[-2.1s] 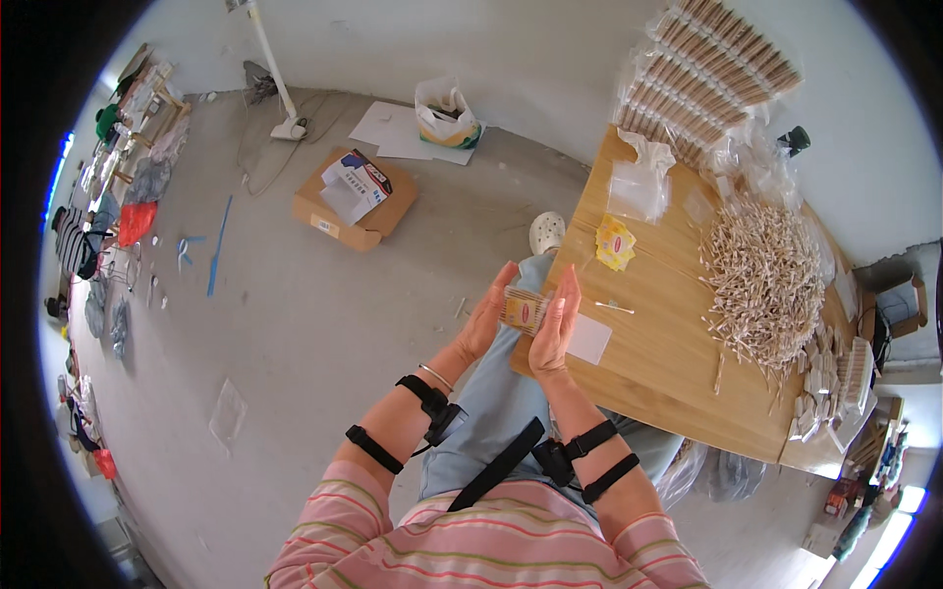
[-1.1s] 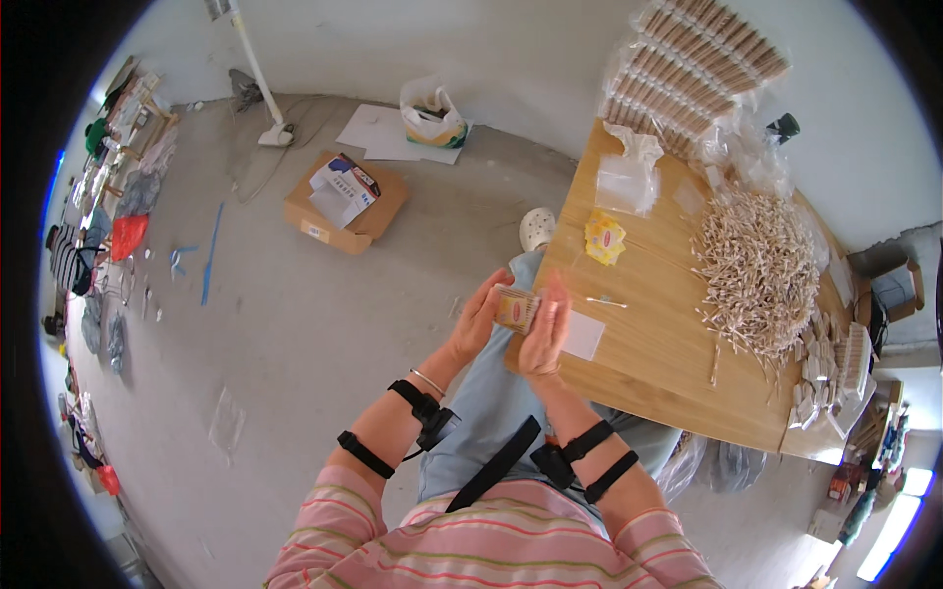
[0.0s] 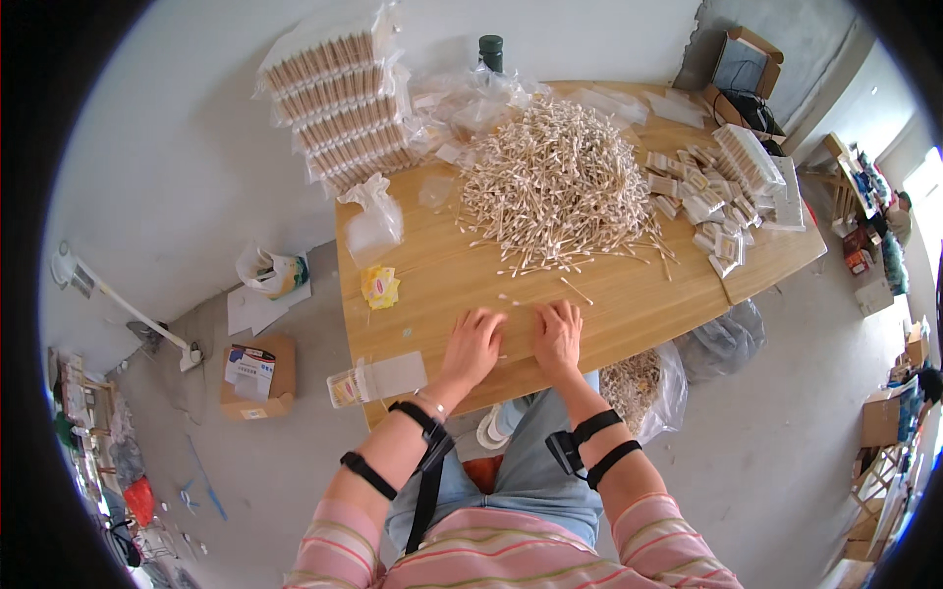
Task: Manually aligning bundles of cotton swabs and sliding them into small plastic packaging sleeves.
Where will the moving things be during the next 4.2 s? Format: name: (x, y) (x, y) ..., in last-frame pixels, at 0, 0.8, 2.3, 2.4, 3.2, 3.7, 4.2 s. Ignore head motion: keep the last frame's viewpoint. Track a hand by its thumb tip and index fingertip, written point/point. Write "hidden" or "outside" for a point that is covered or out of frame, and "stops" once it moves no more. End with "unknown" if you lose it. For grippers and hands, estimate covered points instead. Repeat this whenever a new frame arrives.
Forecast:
bundle of wooden cotton swabs: hidden (491, 322) hidden hidden (476, 330) (489, 330) (475, 333)
left hand: (501, 334)/(503, 320) (464, 343)/(462, 331) (505, 356)/(500, 346) (505, 356)/(500, 345) (456, 292)/(455, 292) (473, 330)/(471, 308) (430, 320)/(432, 315)
right hand: (542, 314)/(543, 308) (536, 311)/(545, 292) (523, 292)/(521, 284) (515, 298)/(513, 290) (505, 320)/(505, 315) (517, 321)/(511, 306) (518, 317)/(514, 311)

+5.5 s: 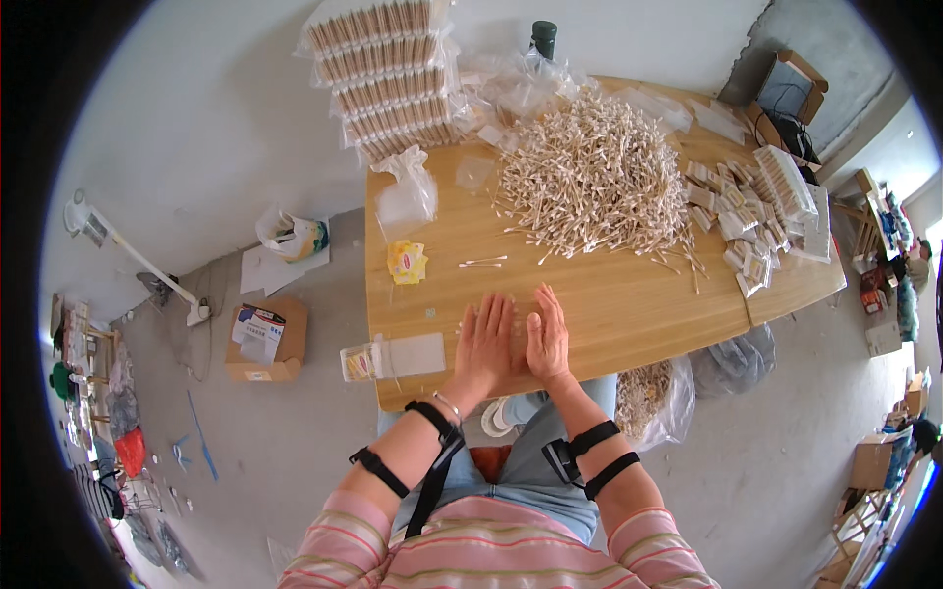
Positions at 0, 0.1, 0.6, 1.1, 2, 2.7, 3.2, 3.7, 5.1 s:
bundle of wooden cotton swabs: (514, 327) (509, 312) (498, 320) (471, 330) (472, 323) (478, 323) (461, 327) (481, 327) (451, 342)
left hand: (518, 342)/(508, 299) (520, 325)/(502, 280) (497, 346)/(480, 305) (447, 327)/(436, 304) (438, 324)/(437, 302) (443, 317)/(443, 294) (420, 311)/(427, 285) (505, 347)/(477, 300) unknown
right hand: (532, 313)/(540, 290) (531, 314)/(538, 292) (542, 307)/(543, 288) (480, 339)/(492, 298) (464, 343)/(477, 298) (505, 293)/(511, 269) (475, 303)/(476, 287) (523, 309)/(519, 290) (468, 324)/(462, 301)

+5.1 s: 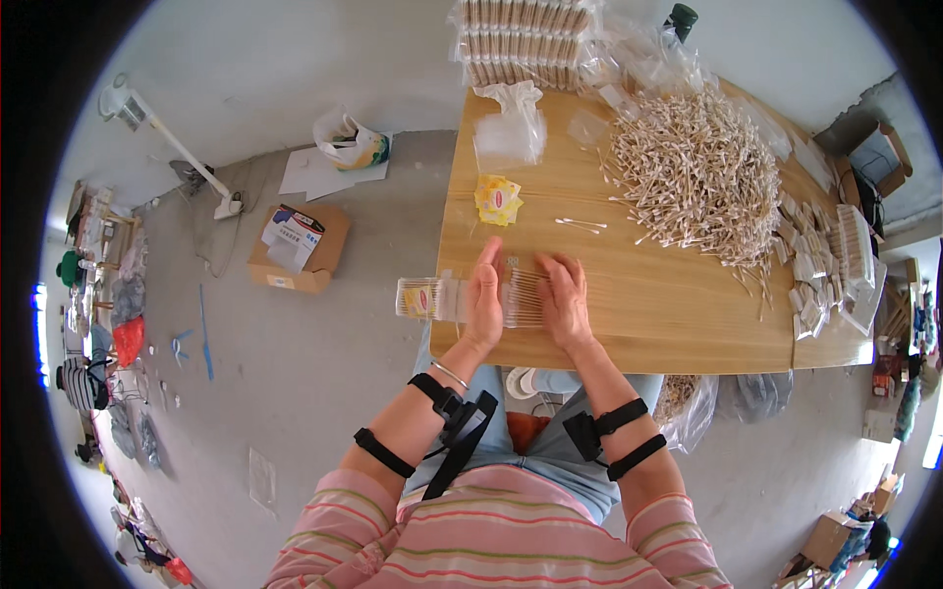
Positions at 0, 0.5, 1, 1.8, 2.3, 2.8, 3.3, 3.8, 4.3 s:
right hand: (544, 283)/(544, 257) (558, 283)/(558, 258) (512, 332)/(532, 281) (551, 275)/(565, 246) (519, 295)/(539, 256) (529, 320)/(556, 267) (513, 305)/(552, 257) (519, 289)/(546, 252) (552, 269)/(558, 241)

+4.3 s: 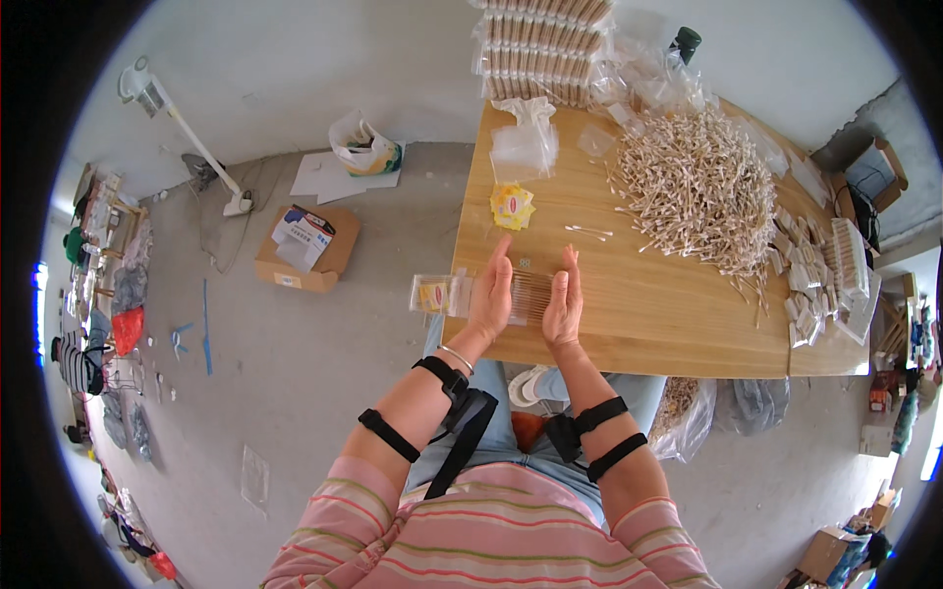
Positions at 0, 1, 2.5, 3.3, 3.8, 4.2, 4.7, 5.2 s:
right hand: (560, 272)/(565, 248) (508, 329)/(537, 272) unknown

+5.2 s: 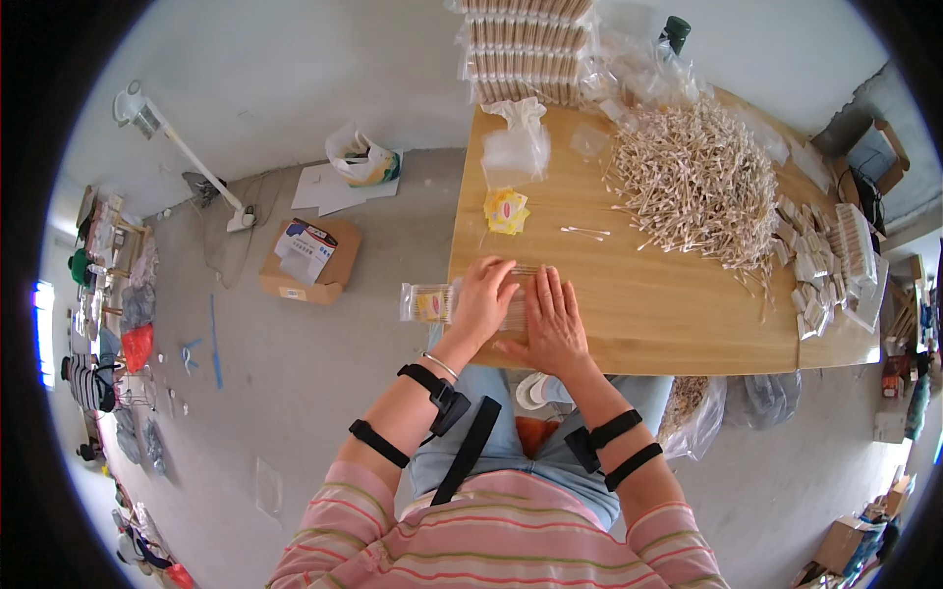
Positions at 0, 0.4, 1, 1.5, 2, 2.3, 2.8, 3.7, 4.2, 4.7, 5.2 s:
bundle of wooden cotton swabs: (517, 308) (517, 310) (515, 311) (510, 310) (508, 308) (510, 309) (509, 310) (511, 309) (506, 309) (498, 310) (495, 307)
left hand: (510, 275)/(509, 262) (508, 273)/(505, 255) (487, 285)/(493, 261) (488, 290)/(497, 263) (478, 288)/(488, 260) (482, 290)/(490, 261) (474, 289)/(485, 260) (472, 286)/(488, 261) (484, 289)/(492, 264) unknown
right hand: (501, 343)/(534, 279) (498, 343)/(534, 279) (533, 297)/(541, 264) unknown

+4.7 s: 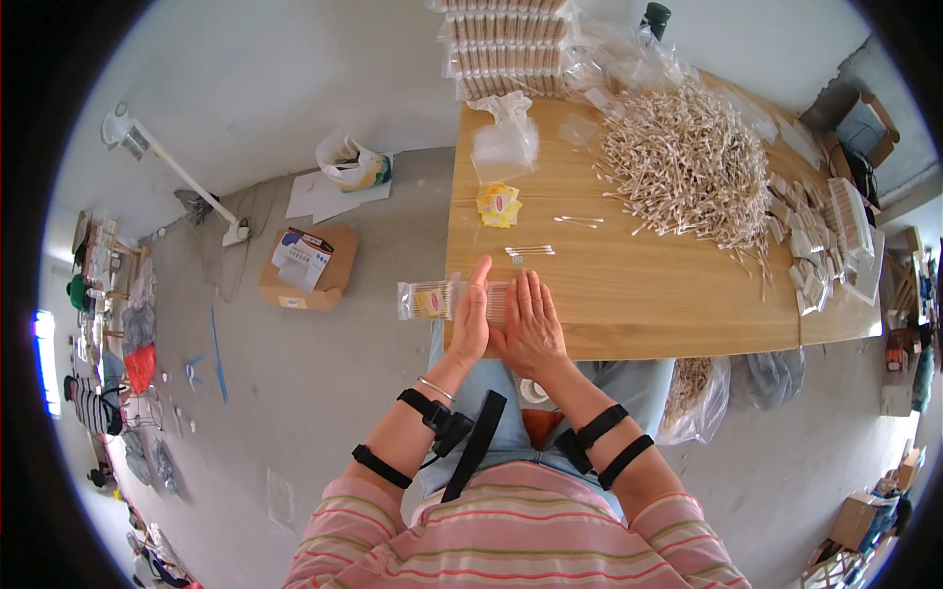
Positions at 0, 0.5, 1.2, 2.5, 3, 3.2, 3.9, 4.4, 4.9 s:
clear plastic swab sleeve with yellow label: (424, 300) (424, 300) (424, 300) (424, 300) (445, 302) stops
bundle of wooden cotton swabs: (500, 302) (497, 299) (486, 300) (486, 300) (475, 301) (467, 302) (475, 301) (455, 299) (448, 303)
right hand: (492, 327)/(516, 281) (487, 323)/(515, 278) (480, 321)/(505, 275) (476, 325)/(500, 280) (470, 330)/(497, 278) (461, 332)/(487, 280) (474, 290)/(491, 252) (469, 281)/(475, 251) (492, 263)/(488, 240)

